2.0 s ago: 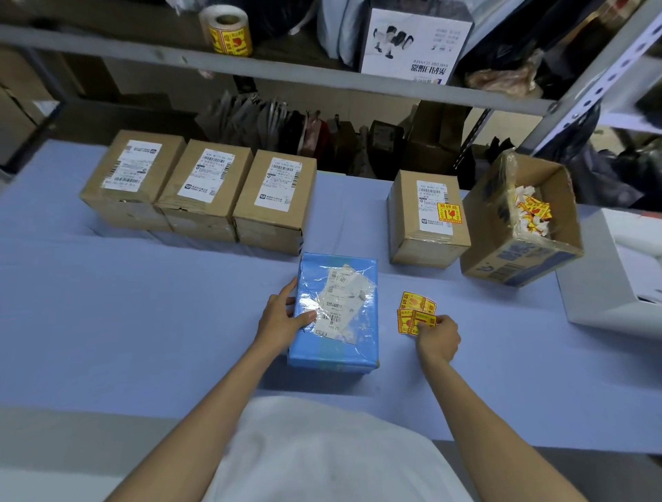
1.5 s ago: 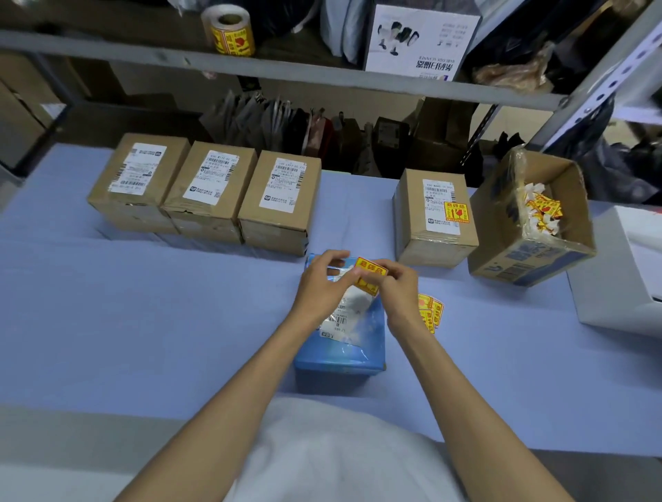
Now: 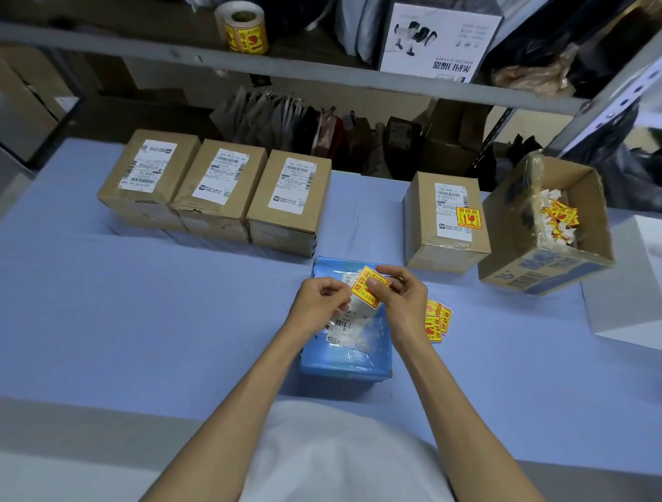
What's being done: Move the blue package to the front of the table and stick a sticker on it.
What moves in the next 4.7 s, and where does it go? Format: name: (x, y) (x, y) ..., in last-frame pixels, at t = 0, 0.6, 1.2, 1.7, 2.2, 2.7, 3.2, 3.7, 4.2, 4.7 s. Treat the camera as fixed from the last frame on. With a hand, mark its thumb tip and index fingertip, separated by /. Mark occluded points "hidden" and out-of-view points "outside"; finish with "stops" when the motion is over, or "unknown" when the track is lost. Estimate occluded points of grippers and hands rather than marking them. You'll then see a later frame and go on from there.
yellow and red fragile sticker: (369, 287) (366, 285) (352, 285) (352, 289) (351, 295) (350, 290) (354, 291) (360, 284) stops
left hand: (347, 291)/(351, 294) (348, 293)/(352, 293) (348, 289)/(352, 291) (348, 289)/(354, 292) (347, 290)/(351, 292) (341, 282)/(339, 291) (342, 289)/(347, 287) (313, 277)/(327, 288) (317, 282)/(336, 284) (352, 287)/(351, 287)
right hand: (370, 281)/(376, 269) (381, 272)/(387, 264) (363, 287)/(352, 287) (361, 290)/(349, 287) (360, 288)/(352, 290) (362, 285)/(356, 289) (368, 284)/(360, 286) (382, 282)/(374, 282) (380, 283)/(372, 283) (377, 287)/(365, 287)

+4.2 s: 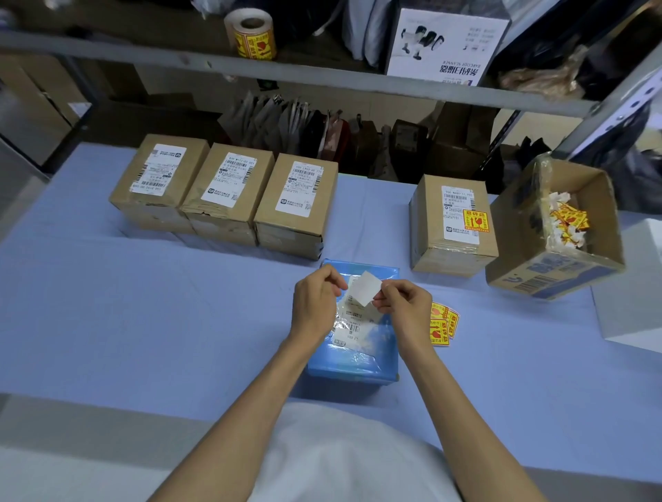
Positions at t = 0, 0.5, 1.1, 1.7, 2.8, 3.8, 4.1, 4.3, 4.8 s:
yellow and red fragile sticker: (364, 289) (366, 292) (363, 291) (371, 311) (372, 317) stops
left hand: (323, 285)/(343, 287) (359, 290)/(358, 290) (353, 288)/(352, 292) (359, 308)/(357, 313) (371, 305)/(356, 304) (365, 304)/(354, 302) (368, 324)/(357, 306) (344, 307)/(353, 282) (360, 269)/(363, 267)
right hand: (386, 286)/(379, 286) (384, 290)/(372, 290) (376, 291)/(379, 286) (387, 316)/(401, 305) (378, 303)/(403, 309) (386, 302)/(399, 309) (374, 327)/(397, 314) (393, 316)/(397, 304) (364, 278)/(362, 271)

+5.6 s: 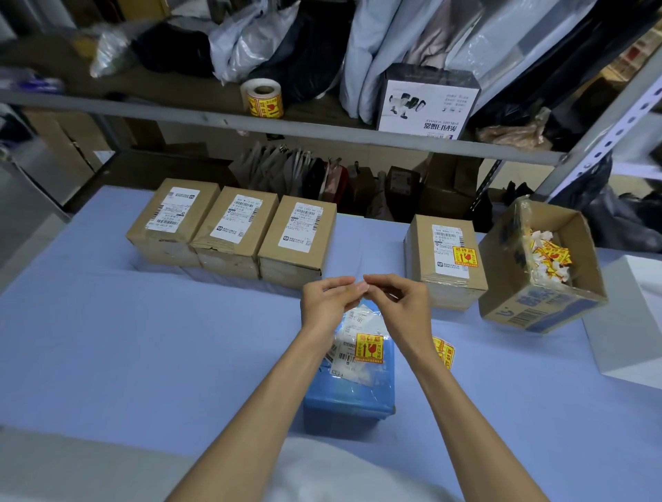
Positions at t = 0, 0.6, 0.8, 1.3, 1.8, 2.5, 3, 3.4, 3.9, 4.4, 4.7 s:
blue package: (353, 362) (353, 362) (353, 362) (353, 362) (353, 362) (353, 353) (355, 343) (373, 269) (374, 251) stops
white sticker backing paper: (362, 285) (381, 280) (398, 272) hidden hidden hidden hidden hidden hidden hidden hidden
left hand: (365, 283)/(356, 280) (383, 283)/(375, 273) (396, 271)/(394, 259) (523, 244)/(528, 241) (526, 224)/(524, 221) (336, 325)/(331, 296) (339, 354)/(322, 328) (360, 279)/(349, 261) (360, 262)/(354, 244) (360, 247)/(352, 232) (290, 237)/(282, 223)
right hand: (365, 286)/(363, 279) (388, 281)/(384, 278) (402, 275)/(397, 269) (565, 260)/(553, 256) (598, 231)/(584, 220) (383, 340)/(401, 327) (371, 366)/(390, 340) (387, 285)/(411, 258) (389, 268)/(410, 247) (385, 256)/(391, 246) (336, 248)/(341, 237)

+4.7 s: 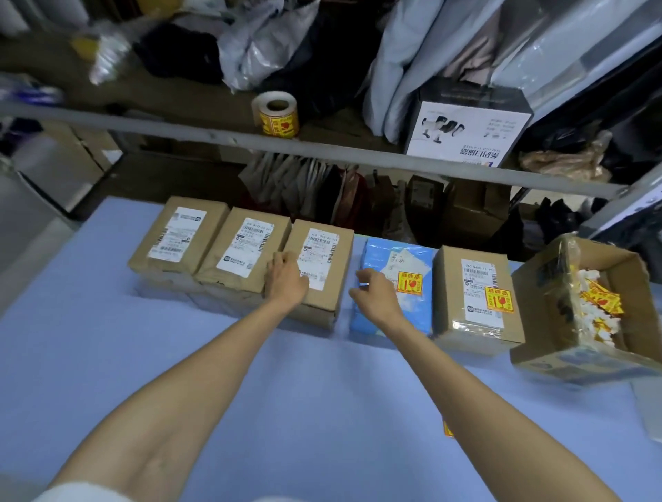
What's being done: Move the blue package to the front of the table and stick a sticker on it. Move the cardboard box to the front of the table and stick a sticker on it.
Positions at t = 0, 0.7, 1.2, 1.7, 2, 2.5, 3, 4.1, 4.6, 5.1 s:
cardboard box with white shipping label: (316, 270) (313, 291) (322, 386) (392, 410) (396, 412) (396, 412) (396, 419) stops
yellow and red fragile sticker: hidden hidden hidden hidden (477, 427) (468, 421) (464, 426) (395, 398) (404, 405) (408, 406)
left hand: (304, 274)/(295, 255) (300, 290)/(277, 270) (304, 405)/(281, 360) (377, 422)/(354, 367) (378, 422)/(355, 369) (374, 417)/(353, 369) (376, 418)/(358, 370) (382, 381)/(382, 378) (382, 386)/(382, 388) (385, 401)/(382, 394)
right hand: (355, 291)/(360, 275) (318, 297)/(335, 283) (337, 402)/(346, 359) (415, 428)/(421, 388) (417, 427)/(431, 381) (457, 421)/(458, 415) (460, 426)/(473, 424) (395, 397)/(399, 384) (409, 395)/(412, 384) (414, 394)/(414, 383)

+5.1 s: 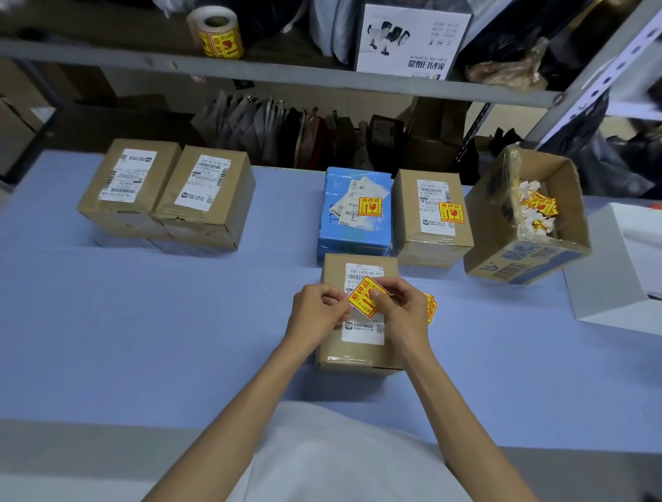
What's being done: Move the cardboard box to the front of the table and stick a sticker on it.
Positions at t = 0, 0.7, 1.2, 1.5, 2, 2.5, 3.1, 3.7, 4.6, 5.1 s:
yellow and red fragile sticker: (367, 297) (371, 297) (360, 289) (359, 290) (361, 290) (358, 292) (355, 295) (357, 295) (365, 284) (367, 283)
left hand: (348, 301)/(345, 297) (350, 301)/(351, 303) (356, 304)/(354, 300) (353, 293)/(357, 294) (355, 292)/(362, 293) (351, 292)/(356, 292) (353, 296)/(355, 295) (356, 282)/(351, 293) (328, 279)/(337, 269) (315, 270)/(328, 272)
right hand: (374, 289)/(373, 280) (376, 289)/(380, 277) (367, 296)/(362, 292) (368, 296)/(362, 290) (369, 294)/(366, 287) (366, 297)/(363, 288) (355, 298)/(363, 286) (363, 286)/(359, 291) (384, 281)/(378, 282) (387, 281)/(382, 283)

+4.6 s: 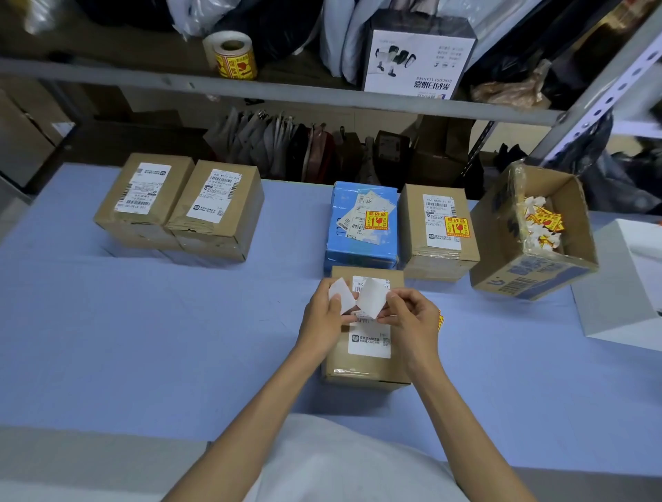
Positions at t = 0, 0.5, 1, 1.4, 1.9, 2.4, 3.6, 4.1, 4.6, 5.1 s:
yellow and red fragile sticker: (372, 297) (374, 296) (377, 299) (373, 300) (370, 311) (386, 322) (384, 332) stops
left hand: (336, 292)/(344, 281) (322, 283)/(335, 284) (373, 300)/(364, 298) (370, 305)/(368, 298) (361, 306)/(358, 308) (373, 314)/(369, 314) (373, 326)/(358, 317) stops
right hand: (391, 294)/(385, 296) (394, 295)/(389, 296) (393, 300)/(387, 300) (382, 299)/(377, 299) (387, 308)/(386, 307) (400, 323)/(402, 319) (393, 334)/(407, 329) (393, 331)/(404, 327) stops

